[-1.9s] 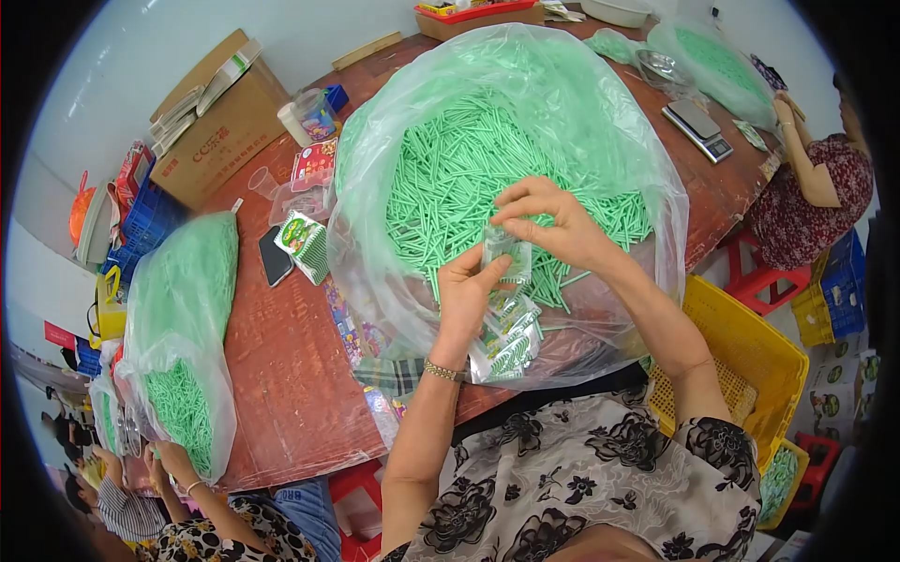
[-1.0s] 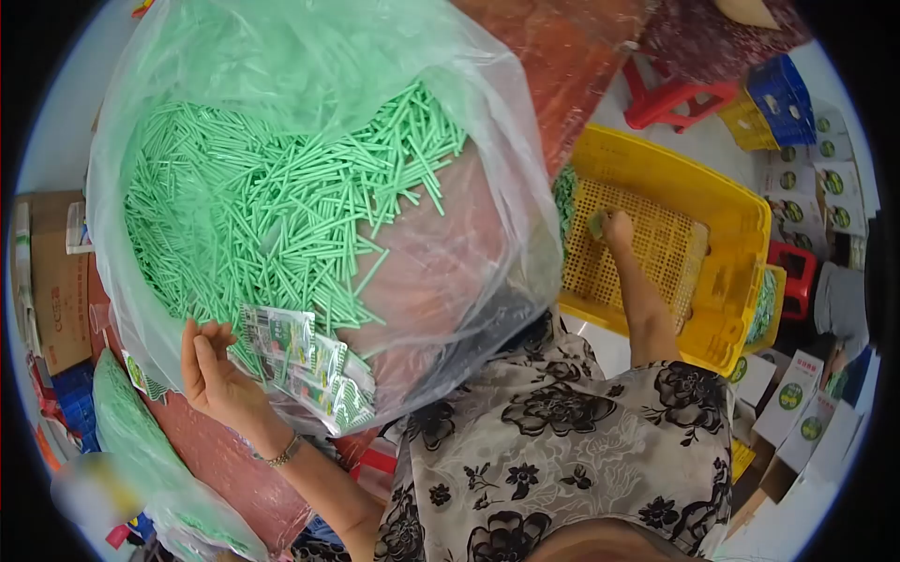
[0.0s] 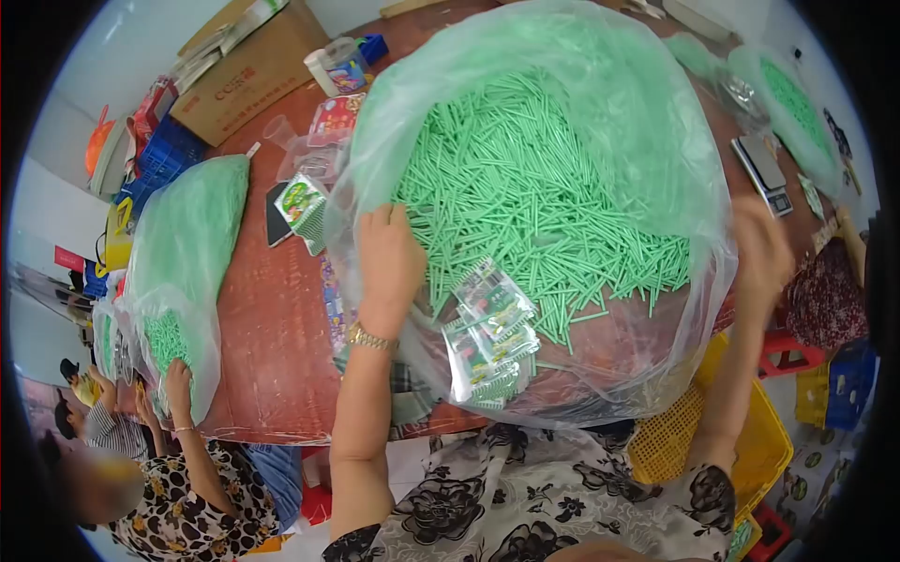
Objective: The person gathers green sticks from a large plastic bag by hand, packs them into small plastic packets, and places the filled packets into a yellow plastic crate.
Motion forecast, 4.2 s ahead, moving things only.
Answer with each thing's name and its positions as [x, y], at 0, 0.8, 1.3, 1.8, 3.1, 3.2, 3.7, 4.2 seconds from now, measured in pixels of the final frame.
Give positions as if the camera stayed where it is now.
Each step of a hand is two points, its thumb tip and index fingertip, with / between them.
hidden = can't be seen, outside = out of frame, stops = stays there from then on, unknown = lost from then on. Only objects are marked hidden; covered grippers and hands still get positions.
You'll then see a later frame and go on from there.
small clear and green plastic packet: [494, 298] [494, 298] [494, 298] [494, 298] [494, 298] [497, 305] [523, 252] [510, 283]
bunch of green sticks: hidden hidden hidden [539, 217] [535, 252] [528, 276] [571, 267] [548, 303]
left hand: [402, 233]/[400, 204] [400, 221]/[376, 188] [521, 254]/[480, 187] [490, 208]/[532, 200] [512, 267]/[469, 199] [493, 301]/[472, 252] [469, 293]/[454, 272] [496, 279]/[488, 268]
right hand: [739, 227]/[733, 217] [433, 177]/[435, 171] [493, 209]/[501, 199] [503, 219]/[512, 219] [511, 257]/[532, 251] [508, 280]/[535, 273] [541, 259]/[542, 259] [514, 296]/[517, 300]

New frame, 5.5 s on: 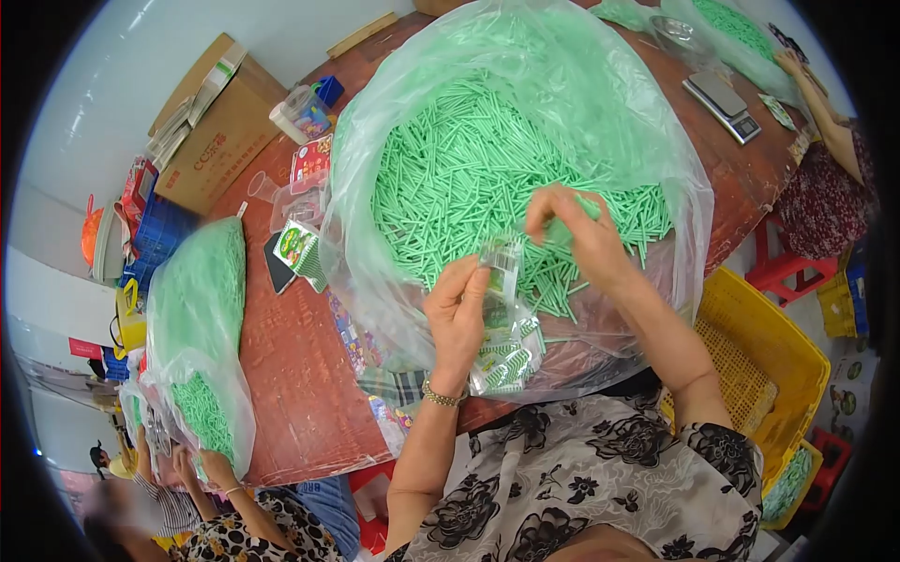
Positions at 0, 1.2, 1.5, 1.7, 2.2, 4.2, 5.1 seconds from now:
small clear and green plastic packet: [499, 278] [514, 285] [515, 284] [519, 288] [516, 279] hidden hidden
bunch of green sticks: [574, 218] [531, 239] [534, 242] [530, 252] [529, 247] hidden hidden
left hand: [482, 273]/[487, 267] [495, 277]/[494, 256] [498, 277]/[498, 260] [502, 278]/[502, 261] [508, 258]/[506, 242] [739, 461]/[709, 427] [438, 264]/[440, 251]
right hand: [552, 190]/[536, 233] [525, 193]/[480, 227] [533, 190]/[486, 222] [513, 206]/[480, 239] [503, 223]/[483, 237] [723, 301]/[727, 299] [432, 202]/[432, 186]

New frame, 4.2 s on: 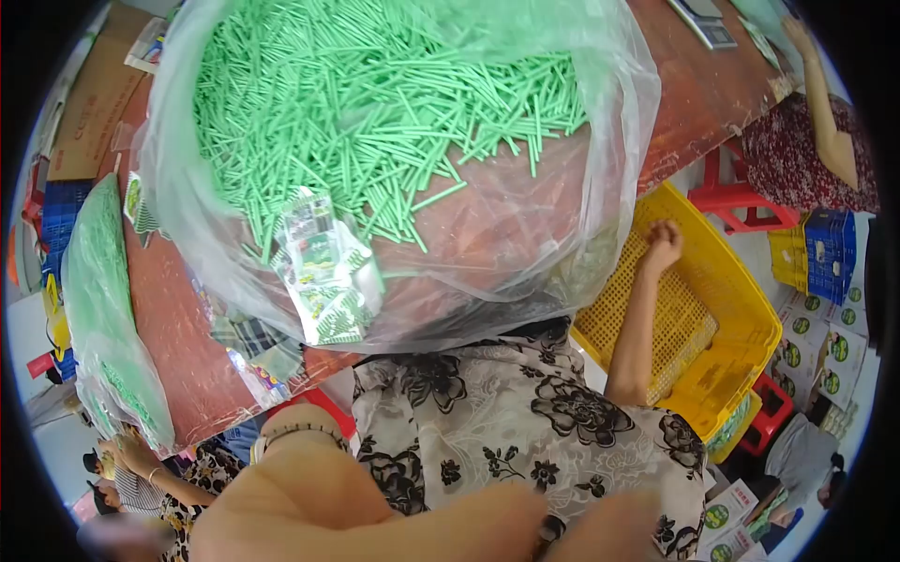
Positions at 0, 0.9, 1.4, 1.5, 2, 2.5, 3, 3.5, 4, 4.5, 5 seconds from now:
small clear and green plastic packet: [312, 239] [312, 239] [312, 239] [312, 239] [312, 239] [312, 239] [312, 239] [312, 239] [312, 239] [310, 248] [277, 233]
bunch of green sticks: hidden hidden hidden hidden [249, 138] [254, 90] [259, 133] [262, 128] [300, 119] [341, 205] [365, 175]
right hand: [661, 222]/[666, 220] [241, 114]/[248, 93] [247, 112]/[252, 100] [245, 97]/[253, 89] [256, 142]/[252, 128] [215, 109]/[234, 101] [234, 157]/[240, 143] [222, 150]/[232, 143] [256, 145]/[300, 143] [324, 208]/[327, 191] [297, 182]/[301, 187]

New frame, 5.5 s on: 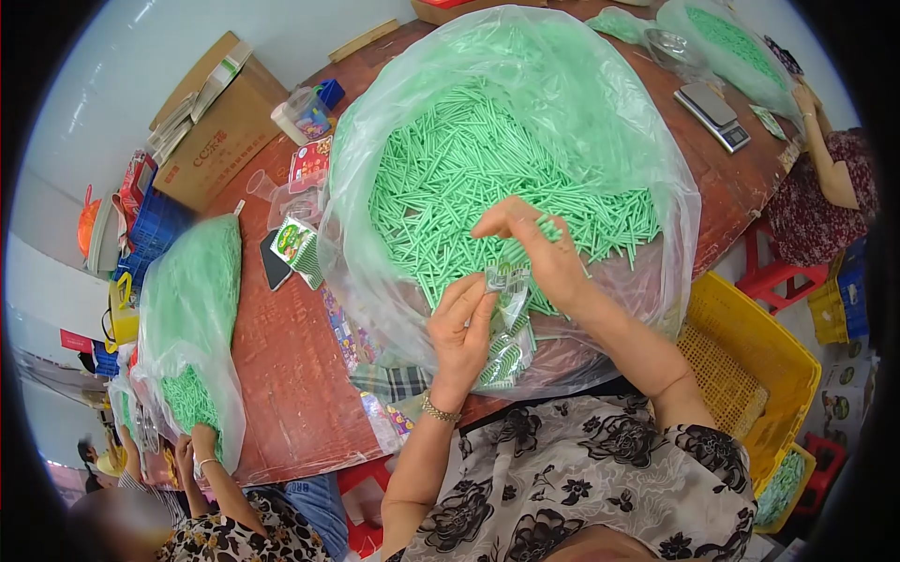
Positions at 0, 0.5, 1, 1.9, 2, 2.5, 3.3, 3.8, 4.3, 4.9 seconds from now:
small clear and green plastic packet: [509, 296] [511, 301] [717, 237] hidden hidden hidden hidden hidden hidden hidden
bunch of green sticks: [550, 230] [524, 263] [724, 234] hidden hidden hidden hidden hidden hidden hidden
left hand: [490, 296]/[488, 278] [492, 289]/[490, 269] [588, 273]/[589, 238] [546, 256]/[546, 236] [538, 258]/[539, 240] [452, 268]/[448, 257] [452, 270]/[447, 258] [484, 226]/[431, 193] [415, 223]/[461, 204] [466, 232]/[443, 211]
right hand: [514, 212]/[480, 237] [499, 268]/[485, 247] [741, 235]/[734, 228] [674, 335]/[680, 331] [683, 333]/[691, 334] [622, 213]/[617, 193] [446, 221]/[447, 212] [449, 217]/[446, 207] [435, 218]/[443, 220] [433, 223]/[436, 223]

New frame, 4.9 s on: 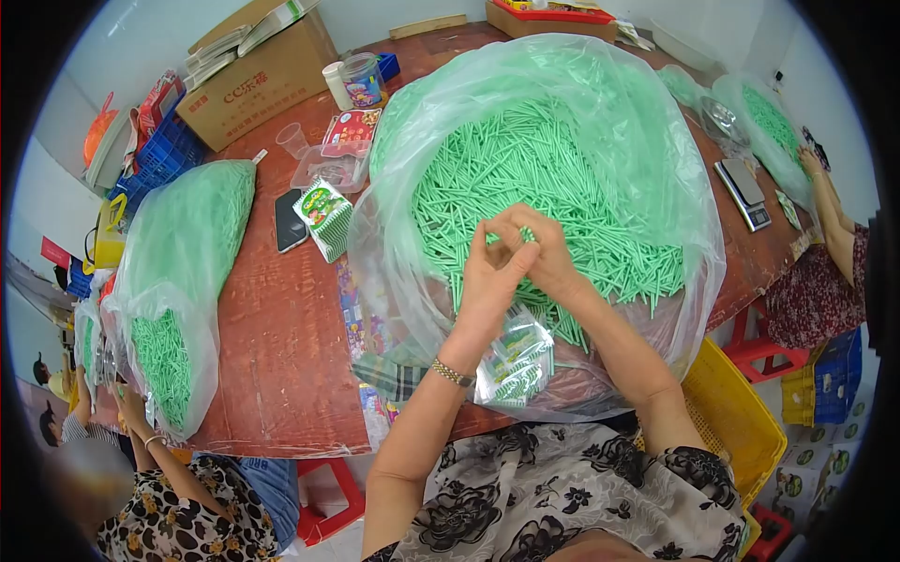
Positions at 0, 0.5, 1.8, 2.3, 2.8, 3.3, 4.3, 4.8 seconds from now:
small clear and green plastic packet: [519, 341] [519, 341] [531, 297] [536, 305] [544, 308] [594, 308] [666, 310] [682, 393]
bunch of green sticks: [527, 235] [559, 248] [579, 296] [608, 255] [568, 271] [595, 291] hidden hidden
left hand: [533, 246]/[501, 218] [511, 244]/[546, 239] [507, 307]/[494, 294] [518, 301]/[518, 293] [521, 306]/[520, 294] [569, 295]/[575, 275] [606, 308]/[611, 281] [565, 296]/[567, 276]
right hand: [499, 228]/[497, 229] [528, 237]/[525, 251] [550, 293]/[550, 293] [600, 222]/[571, 252] [552, 250]/[527, 270] [613, 307]/[614, 224] [683, 294]/[685, 285] [692, 389]/[690, 392]

